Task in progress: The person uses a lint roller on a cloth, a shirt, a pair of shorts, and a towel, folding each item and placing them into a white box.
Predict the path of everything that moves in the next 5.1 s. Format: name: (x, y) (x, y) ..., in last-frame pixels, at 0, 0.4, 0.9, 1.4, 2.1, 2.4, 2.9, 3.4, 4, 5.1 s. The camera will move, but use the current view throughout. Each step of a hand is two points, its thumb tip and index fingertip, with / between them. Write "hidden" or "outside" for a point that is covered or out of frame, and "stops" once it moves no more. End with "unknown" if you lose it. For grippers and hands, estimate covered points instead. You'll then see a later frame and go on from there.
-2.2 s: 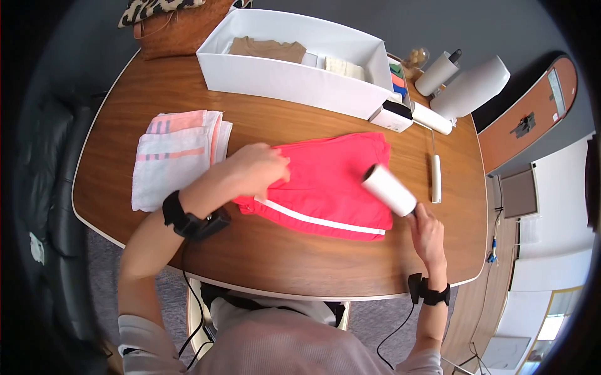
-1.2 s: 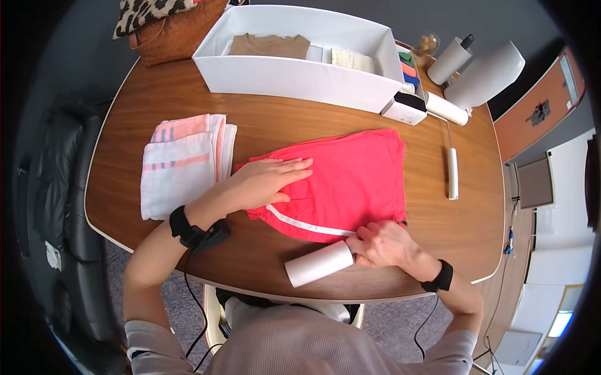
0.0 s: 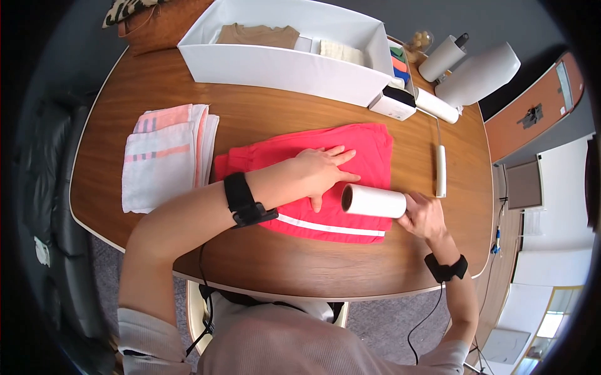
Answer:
red shorts with white side stripes: (324, 195) (324, 195) (288, 185) (309, 221) (305, 237) (316, 226) stops
lint roller with gray handle: (376, 202) (375, 238) (389, 220) (298, 126) (336, 176) (336, 153) (356, 129) (341, 134) (348, 162) (352, 123)
left hand: (309, 208)/(357, 179) (309, 208)/(355, 179) (315, 216)/(329, 190) (285, 236)/(307, 223) (323, 227)/(338, 186) (322, 234)/(345, 192) unknown
right hand: (394, 209)/(404, 205) (397, 234)/(403, 228) (395, 232)/(400, 216) (331, 155)/(336, 144) (349, 212)/(362, 197) (356, 176)/(370, 171) (388, 134)/(391, 146) (368, 148)/(378, 153) (377, 174)/(382, 175) (374, 141)/(378, 146)

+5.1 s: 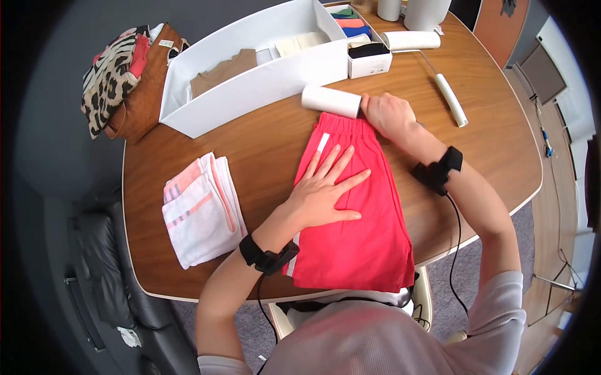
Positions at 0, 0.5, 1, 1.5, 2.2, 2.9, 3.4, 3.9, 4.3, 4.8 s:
red shorts with white side stripes: (353, 204) (353, 204) (353, 204) (353, 204) (348, 206) (307, 204) (286, 213) (280, 212) (303, 208) (336, 183)
lint roller with gray handle: (332, 101) (398, 65) (416, 60) (423, 63) stops
right hand: (366, 105)/(374, 107) (424, 86)/(423, 92) (434, 80)/(438, 86) (433, 90)/(438, 93) (428, 97)/(439, 92) (303, 285)/(275, 266) (284, 244)/(311, 222) (295, 244)/(298, 222) (362, 214)/(393, 194) (420, 117)/(414, 103)

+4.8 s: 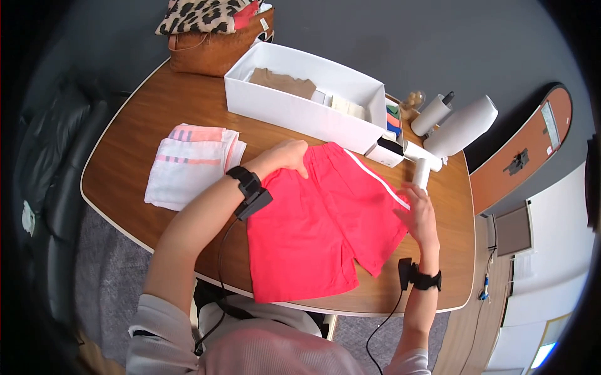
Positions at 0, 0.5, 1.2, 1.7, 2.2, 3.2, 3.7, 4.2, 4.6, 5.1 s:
red shorts with white side stripes: (319, 217) (315, 218) (335, 188) (369, 200) (339, 219) (327, 212) stops
lint roller with gray handle: (422, 175) (422, 175) (422, 175) (422, 175) (422, 175) (385, 176) (326, 201) (379, 190) (413, 189) (315, 206)
left hand: (303, 176)/(301, 157) (295, 162)/(306, 151) (334, 133)/(355, 127) (302, 166)/(308, 132) (279, 166)/(285, 139) (279, 223)/(290, 191) (296, 226)/(290, 190) (293, 231)/(291, 194) (267, 227)/(278, 197) (271, 229)/(279, 199)
right hand: (400, 207)/(403, 196) (355, 259)/(366, 257) (390, 222)/(379, 210) (451, 218)/(463, 229) (403, 187)/(416, 186) (390, 224)/(389, 225) (334, 232)/(346, 234) (379, 218)/(387, 221) (403, 216)/(408, 223) (323, 238)/(336, 238)

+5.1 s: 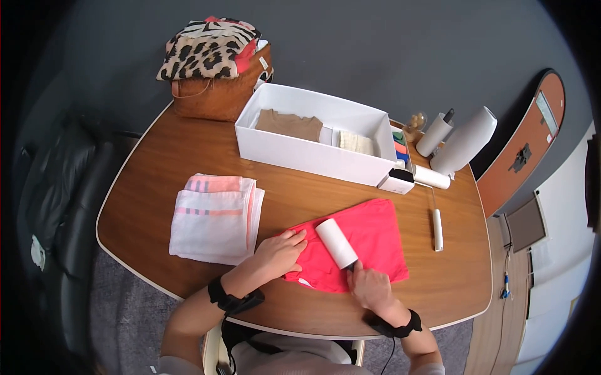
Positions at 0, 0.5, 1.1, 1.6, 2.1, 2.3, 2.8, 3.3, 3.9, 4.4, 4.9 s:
red shorts with white side stripes: (355, 244) (355, 244) (355, 244) (355, 244) (355, 244) (355, 244) (355, 244) (355, 244) (355, 244) (351, 253) (318, 258)
lint roller with gray handle: (337, 244) (398, 218) (389, 222) (353, 245) (393, 229) (403, 227) (335, 261) (420, 238) (413, 251) (367, 221) (358, 231)
left hand: (299, 271)/(303, 241) (296, 270)/(302, 244) (295, 269)/(302, 243) (300, 263)/(302, 234) (301, 261)/(301, 230) (302, 264)/(302, 231) (288, 267)/(300, 227) (304, 264)/(310, 240) (322, 291)/(339, 275) (326, 259)/(332, 242) (343, 251)/(326, 215)
right hand: (349, 273)/(360, 271) (399, 242)/(409, 244) (391, 248)/(402, 250) (365, 277)/(373, 270) (394, 255)/(402, 258) (402, 253)/(410, 257) (346, 291)/(357, 286) (411, 268)/(418, 267) (412, 277)/(419, 278) (385, 242)/(387, 234) (379, 251)/(376, 265)

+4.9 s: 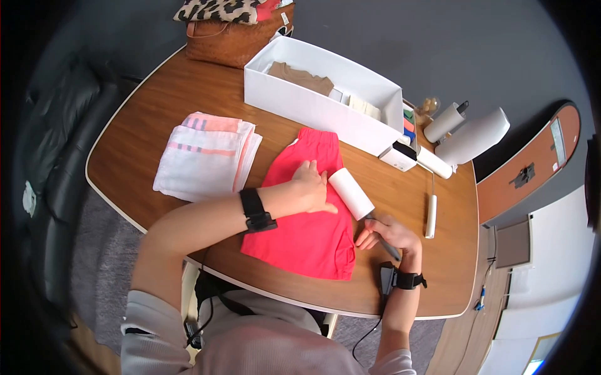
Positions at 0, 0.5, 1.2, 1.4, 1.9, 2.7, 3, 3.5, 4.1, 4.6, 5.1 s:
red shorts with white side stripes: (305, 217) (316, 233) (316, 233) (316, 233) (316, 233) (316, 233) (316, 233) (316, 233) (316, 233) (317, 238) (353, 216)
lint roller with gray handle: (352, 194) (352, 190) (378, 202) (392, 191) (383, 207) (363, 203) (389, 188) (375, 204) (381, 213) (426, 187) (433, 187)
left hand: (333, 213)/(322, 173) (298, 263)/(354, 245) unknown
right hand: (370, 220)/(364, 235) (370, 213)/(371, 212) (395, 223)/(393, 221) (401, 214)/(400, 216) (399, 228)/(392, 224) (377, 226)/(379, 225) (398, 215)/(401, 214) (389, 226)/(388, 222) (397, 232)/(395, 238) (425, 211)/(420, 216) (431, 211)/(430, 214)

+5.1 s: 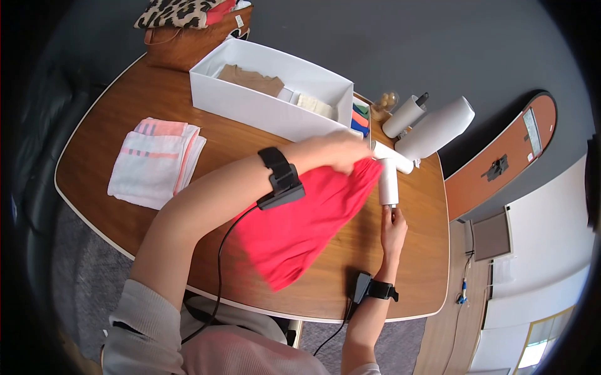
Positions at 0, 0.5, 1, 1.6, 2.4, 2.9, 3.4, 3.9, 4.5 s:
red shorts with white side stripes: (300, 216) (302, 213) (294, 211) (294, 211) (282, 205) stops
lint roller with gray handle: (388, 182) (398, 184) (269, 203) (361, 186) (294, 202) (359, 190) (264, 233) (315, 202) (292, 243)
left hand: (347, 171)/(363, 158) (224, 226)/(240, 213) (235, 229)/(252, 206) (233, 231)/(248, 205) (231, 221)/(233, 210) (228, 223)/(229, 209) (228, 223)/(232, 194) (228, 223)/(231, 195) (226, 225)/(227, 198)
right hand: (387, 207)/(388, 211) (394, 208)/(391, 218) (291, 229)/(300, 227) (363, 208)/(367, 213) (306, 229)/(314, 227) (356, 215)/(363, 221) (283, 261)/(289, 253) (323, 229)/(333, 230) (309, 272)/(314, 267)

